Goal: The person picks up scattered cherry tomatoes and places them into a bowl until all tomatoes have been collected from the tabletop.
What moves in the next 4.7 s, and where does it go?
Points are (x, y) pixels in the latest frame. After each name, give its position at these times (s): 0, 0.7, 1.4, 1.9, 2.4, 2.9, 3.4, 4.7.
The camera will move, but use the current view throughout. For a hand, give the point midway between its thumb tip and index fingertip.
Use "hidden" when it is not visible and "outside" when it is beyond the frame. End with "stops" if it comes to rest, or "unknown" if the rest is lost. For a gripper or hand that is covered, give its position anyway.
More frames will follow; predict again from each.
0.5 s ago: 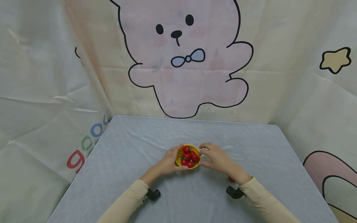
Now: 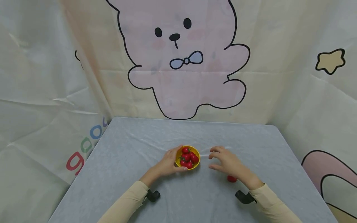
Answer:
red cherry tomato: (231, 178) (231, 178) (231, 178) (231, 177) (231, 178) (232, 178) (230, 172) (218, 165)
right hand: (212, 165) (228, 171) (233, 179) (234, 180) (233, 181) (234, 182) (232, 176) (219, 169)

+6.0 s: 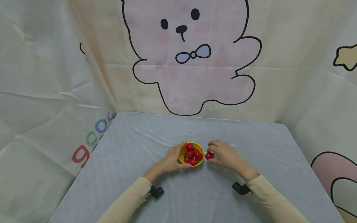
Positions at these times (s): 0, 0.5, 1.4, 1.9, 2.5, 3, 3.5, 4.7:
red cherry tomato: (209, 156) (208, 150) (206, 140) (206, 139) (208, 140) (210, 140) (207, 138) (187, 147)
right hand: (210, 159) (207, 157) (211, 149) (208, 142) (209, 142) (211, 143) (208, 141) (187, 149)

